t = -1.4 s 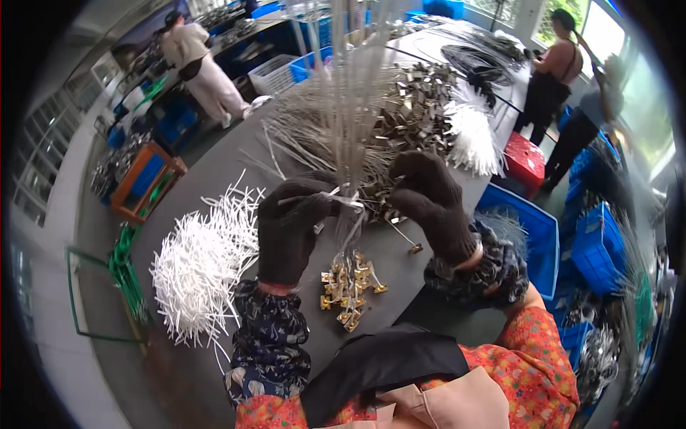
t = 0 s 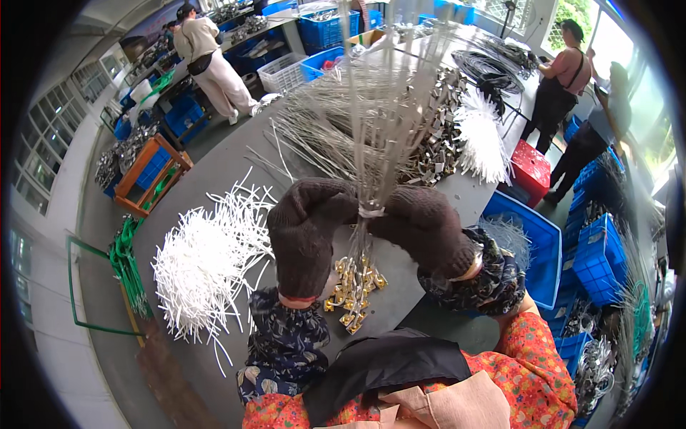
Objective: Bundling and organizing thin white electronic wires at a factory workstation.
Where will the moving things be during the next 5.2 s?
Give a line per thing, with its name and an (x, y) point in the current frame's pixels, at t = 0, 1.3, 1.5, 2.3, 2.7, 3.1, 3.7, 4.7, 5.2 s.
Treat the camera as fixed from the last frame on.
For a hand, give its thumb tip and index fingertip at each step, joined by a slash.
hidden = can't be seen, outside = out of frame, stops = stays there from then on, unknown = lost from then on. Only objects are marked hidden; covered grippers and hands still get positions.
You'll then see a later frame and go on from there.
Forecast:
tied wire bundle with brass ends: (367, 198) (305, 182) (312, 172) (298, 170) (304, 164) (318, 159) (367, 198) (138, 390) (155, 390)
left hand: (346, 200)/(340, 186) (318, 200)/(317, 197) (290, 195)/(297, 192) (294, 258)/(285, 226) (310, 248)/(298, 213) (306, 216)/(297, 196) (314, 200)/(307, 193) (125, 378)/(122, 377) (289, 286)/(259, 250)
right hand: (371, 230)/(383, 217) (336, 256)/(348, 238) (353, 252)/(347, 221) (332, 258)/(329, 242) (322, 255)/(319, 234) (338, 239)/(340, 202) (421, 243)/(413, 230) (347, 327)/(344, 321) (376, 308)/(374, 304)

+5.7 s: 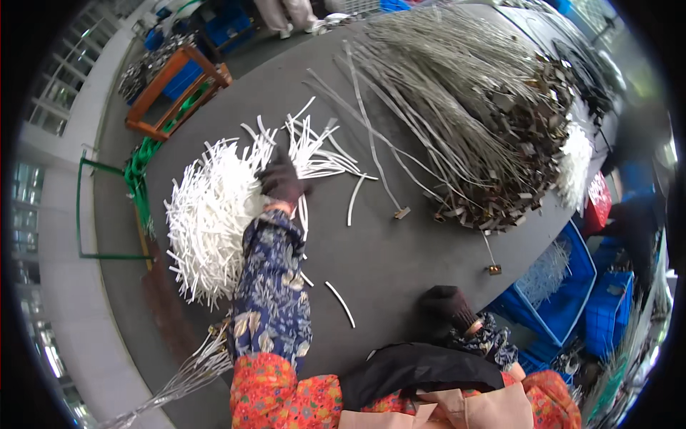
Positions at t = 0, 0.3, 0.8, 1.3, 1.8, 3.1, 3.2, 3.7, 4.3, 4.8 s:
handful of short white sleeves: (295, 156) (301, 167) (283, 229) (286, 230) (288, 270) (315, 258) (354, 274) (343, 274) (323, 263) (340, 241)
thin wire with metal end: (370, 134) (370, 134) (370, 134) (370, 134) (370, 134) (370, 134) (370, 134) (370, 134) (370, 134) (406, 161)
left hand: (278, 170)/(276, 150) (304, 189)/(295, 174) (272, 209)/(276, 202) (309, 238)/(307, 230) (303, 265)/(308, 258) (340, 259)/(343, 245) (375, 290)/(382, 279) (357, 292)/(358, 285) (346, 261)/(345, 245) (363, 251)/(364, 253)
right hand: (426, 303)/(424, 300) (426, 300)/(424, 297) (393, 287)/(387, 272) (327, 249)/(325, 231) (281, 163)/(284, 156) (346, 260)/(334, 246) (384, 249)/(370, 239) (371, 248)/(372, 231) (322, 202)/(326, 179) (420, 253)/(422, 242)

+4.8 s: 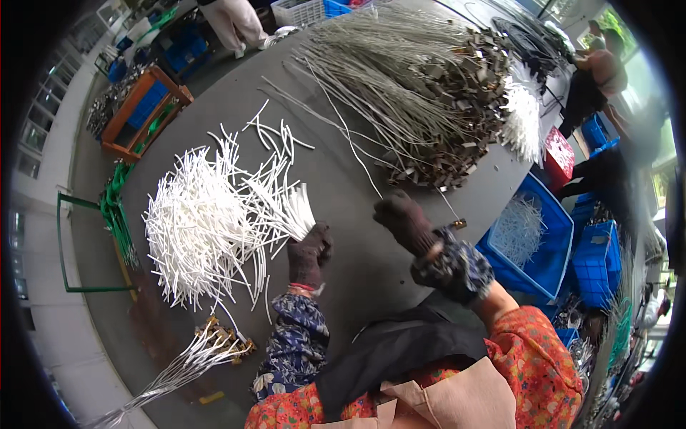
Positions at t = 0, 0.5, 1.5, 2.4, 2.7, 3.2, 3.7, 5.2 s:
handful of short white sleeves: (298, 218) (355, 206) (308, 215) (427, 244) (408, 242) (402, 232) (427, 240) (351, 235)
thin wire with metal end: (348, 137) (404, 198) (431, 268) (457, 254) (405, 217) (330, 179) stops
thin wire with metal end: (447, 204) (447, 204) (447, 204) (447, 204) (447, 204) (453, 223) (485, 265) (449, 261)
left hand: (321, 223)/(323, 226) (366, 197)/(378, 201) (312, 187)/(309, 184) (428, 254)/(431, 248) (426, 247)/(421, 246) (420, 235)/(424, 235) (445, 239)/(444, 242) (377, 224)/(376, 218)
right hand: (379, 220)/(378, 208) (418, 299)/(415, 286) (504, 312)/(503, 311) (499, 308)/(497, 308) (466, 287)/(455, 269) (460, 258)/(456, 250) (522, 325)/(520, 333) (489, 294)/(486, 291)

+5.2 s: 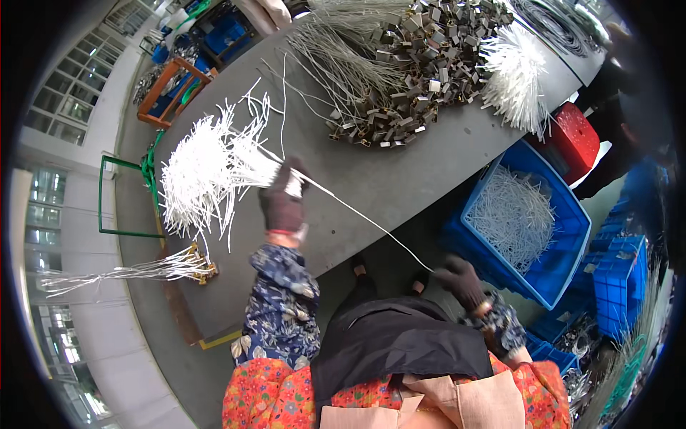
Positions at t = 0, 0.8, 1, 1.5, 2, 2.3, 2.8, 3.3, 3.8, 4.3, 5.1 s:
handful of short white sleeves: (270, 175) (338, 187) (352, 177) (249, 132) (255, 139) (299, 181) (282, 177) (321, 168) (260, 132) (312, 180) (299, 179)
thin wire with metal end: (348, 207) (289, 137) stops
thin wire with metal end: hidden (334, 151) (386, 215) (370, 208) (352, 210) (348, 214) (263, 150) (267, 165) stops
thin wire with metal end: hidden hidden hidden hidden hidden hidden hidden (362, 195) (373, 219) (363, 212) hidden
left hand: (294, 168)/(299, 165) (354, 184)/(363, 185) (368, 177)/(375, 179) (268, 114)/(280, 114) (287, 135)/(297, 134) (320, 181)/(326, 172) (293, 188)/(294, 195) (340, 164)/(347, 167) (279, 120)/(287, 120) (336, 184)/(342, 180) (319, 177)/(327, 180)
right hand: (435, 272)/(436, 270) (412, 234)/(411, 230) (452, 325)/(457, 327) (462, 311)/(464, 317) (458, 314)/(458, 317) (444, 298)/(446, 300) (335, 184)/(335, 158) (421, 299)/(422, 288) (460, 325)/(462, 318) (447, 309)/(449, 299) (358, 182)/(365, 186)

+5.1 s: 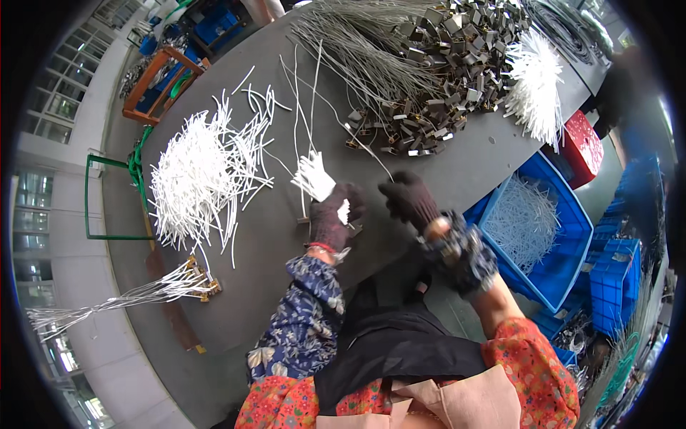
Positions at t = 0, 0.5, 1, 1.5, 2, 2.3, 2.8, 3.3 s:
handful of short white sleeves: (318, 184) (307, 145) (276, 125) (303, 156) (305, 153) (359, 189) (318, 180) (323, 191)
thin wire with metal end: (345, 129) (400, 226) (395, 223) (398, 243) (402, 240) (417, 248) (361, 207) (351, 215)
left hand: (343, 183)/(350, 186) (334, 137)/(342, 138) (315, 115)/(321, 117) (327, 147)/(335, 149) (331, 150)/(340, 153) (390, 206)/(397, 206) (338, 182)/(348, 188) (345, 194)/(352, 202)
right hand: (384, 189)/(389, 191) (479, 335)/(479, 327) (481, 326)/(481, 319) (480, 340)/(479, 333) (485, 337)/(483, 331) (479, 334)/(476, 330) (441, 285)/(438, 285) (396, 270)/(391, 258)

